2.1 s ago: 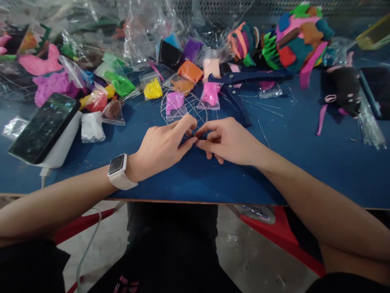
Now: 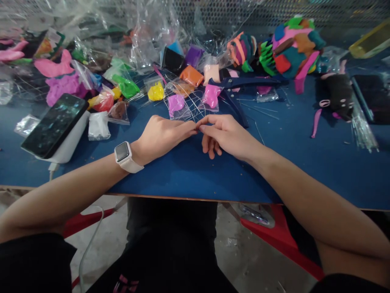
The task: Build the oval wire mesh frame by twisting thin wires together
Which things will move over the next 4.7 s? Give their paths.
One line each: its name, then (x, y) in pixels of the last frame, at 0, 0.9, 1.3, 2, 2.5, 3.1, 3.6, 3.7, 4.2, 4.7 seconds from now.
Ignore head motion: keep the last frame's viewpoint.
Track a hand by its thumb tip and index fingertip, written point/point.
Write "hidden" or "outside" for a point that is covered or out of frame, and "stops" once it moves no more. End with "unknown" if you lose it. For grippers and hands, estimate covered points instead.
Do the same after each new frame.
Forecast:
oval wire mesh frame: (186, 101) (186, 101) (183, 102) (186, 95) (184, 93) (193, 87) (191, 87) (190, 86) (189, 79) (192, 73)
left hand: (194, 131)/(187, 133) (188, 131)/(187, 137) (189, 127)/(186, 134) (192, 127)/(189, 128) (198, 119)/(190, 133) (198, 127)/(194, 136) (199, 124)/(194, 132) (199, 123)/(193, 131) (205, 121)/(194, 131) (206, 128)/(197, 129)
right hand: (190, 126)/(193, 131) (198, 131)/(198, 129) (194, 131)/(195, 129) (192, 126)/(196, 127) (194, 126)/(191, 132) (195, 132)/(199, 135) (195, 129)/(204, 132) (193, 132)/(206, 130) (199, 131)/(197, 130) (199, 130)/(198, 130)

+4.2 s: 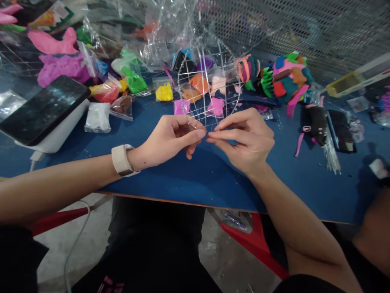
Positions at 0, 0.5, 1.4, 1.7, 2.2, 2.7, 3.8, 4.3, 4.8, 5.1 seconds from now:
oval wire mesh frame: (209, 88) (212, 83) (221, 72) (217, 83) (219, 91) (228, 97) (223, 117) (229, 134) (230, 137) (234, 142)
left hand: (222, 132)/(203, 137) (220, 138)/(205, 136) (216, 131)/(200, 134) (212, 125)/(202, 128) (220, 127)/(203, 134) (219, 124)/(207, 131) (213, 127)/(199, 132) (212, 131)/(203, 137) (217, 149)/(203, 137) (204, 138)/(202, 140)
right hand: (207, 138)/(206, 137) (207, 137)/(206, 137) (206, 132)/(201, 134) (204, 131)/(202, 131) (209, 123)/(209, 127) (213, 121)/(213, 128) (221, 132)/(225, 124) (212, 135)/(208, 128) (216, 135)/(204, 131) (217, 139)/(204, 134)

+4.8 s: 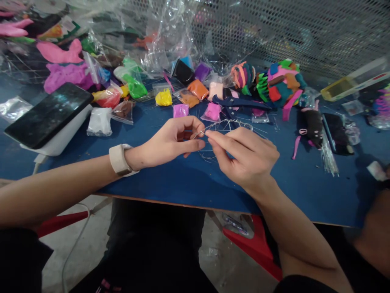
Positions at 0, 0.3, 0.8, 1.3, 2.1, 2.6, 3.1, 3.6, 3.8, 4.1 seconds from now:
oval wire mesh frame: (227, 140) (230, 145) (230, 145) (230, 145) (229, 145) (224, 149) stops
left hand: (213, 151)/(201, 140) (201, 141)/(200, 143) (201, 137)/(196, 141) (200, 138)/(193, 143) (199, 132)/(200, 141) (194, 141)/(197, 147) (192, 146)/(192, 154) (193, 146)/(194, 153) (195, 147)/(195, 154) (204, 151)/(198, 155)
right hand: (213, 138)/(202, 134) (214, 142)/(202, 137) (216, 138)/(204, 136) (215, 139)/(207, 137) (216, 138)/(205, 134) (214, 144)/(202, 144) (211, 147)/(199, 148) (210, 146)/(200, 149) (209, 146)/(204, 152) (209, 144)/(203, 149)

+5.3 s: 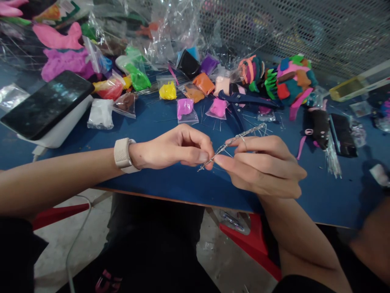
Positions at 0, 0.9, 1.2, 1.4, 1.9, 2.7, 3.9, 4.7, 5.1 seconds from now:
oval wire mesh frame: (232, 145) (232, 136) (222, 119) (214, 120) (202, 149) (202, 155) (199, 155) (192, 150) (192, 150)
left hand: (216, 165)/(206, 168) (218, 159)/(202, 158) (207, 128)/(184, 134) (201, 116)/(173, 125) (193, 119)/(189, 116) (194, 155)/(203, 138) (195, 162)/(203, 136) (169, 101)/(173, 105) (145, 85)/(148, 95)
right hand: (218, 154)/(207, 160) (213, 152)/(204, 150) (246, 137)/(246, 124) (247, 124)/(244, 112) (224, 135)/(221, 136) (214, 150)/(210, 140) (206, 154)/(207, 143) unknown

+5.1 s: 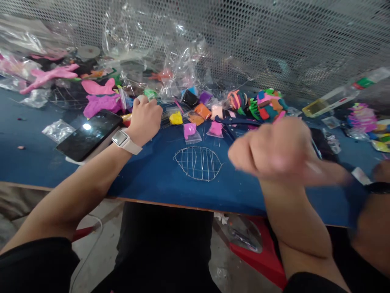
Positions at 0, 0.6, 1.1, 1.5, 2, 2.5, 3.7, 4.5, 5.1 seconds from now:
dark blue cutting pliers: (232, 125) (227, 124) (228, 122) (239, 101) (212, 116) (202, 125) (199, 128) stops
long thin wire strand: hidden hidden hidden hidden (214, 94) (225, 85) (225, 87) (220, 84) (216, 72)
left hand: (159, 115)/(160, 122) (159, 113)/(160, 115) (159, 104)/(162, 106) (141, 66)/(136, 69) (185, 109)/(178, 102) (192, 120)/(189, 124) (193, 127)/(185, 129) (194, 128)/(182, 114) (193, 134)/(195, 124)

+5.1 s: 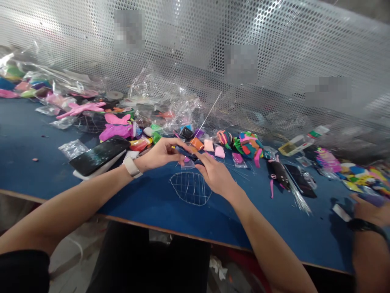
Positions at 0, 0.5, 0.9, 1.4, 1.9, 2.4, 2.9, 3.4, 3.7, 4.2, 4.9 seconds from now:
dark blue cutting pliers: (192, 157) (192, 159) (192, 159) (195, 159) (194, 159) (195, 161) (196, 163) stops
left hand: (187, 159)/(189, 152) (188, 162)/(191, 154) (188, 162)/(192, 154) (183, 154)/(190, 149) (183, 154)/(182, 159) (186, 157)/(189, 157) (183, 157)/(190, 159) (190, 169)/(194, 159) (186, 162)/(193, 158) (186, 163)/(195, 158) (186, 163)/(188, 164)
right hand: (195, 164)/(190, 152) (194, 164)/(191, 154) (195, 164)/(194, 162) (201, 166)/(197, 166) (201, 167)/(195, 169) (202, 169)/(194, 170) (203, 169)/(194, 169) (202, 168)/(193, 168) (201, 169)/(193, 170) stops

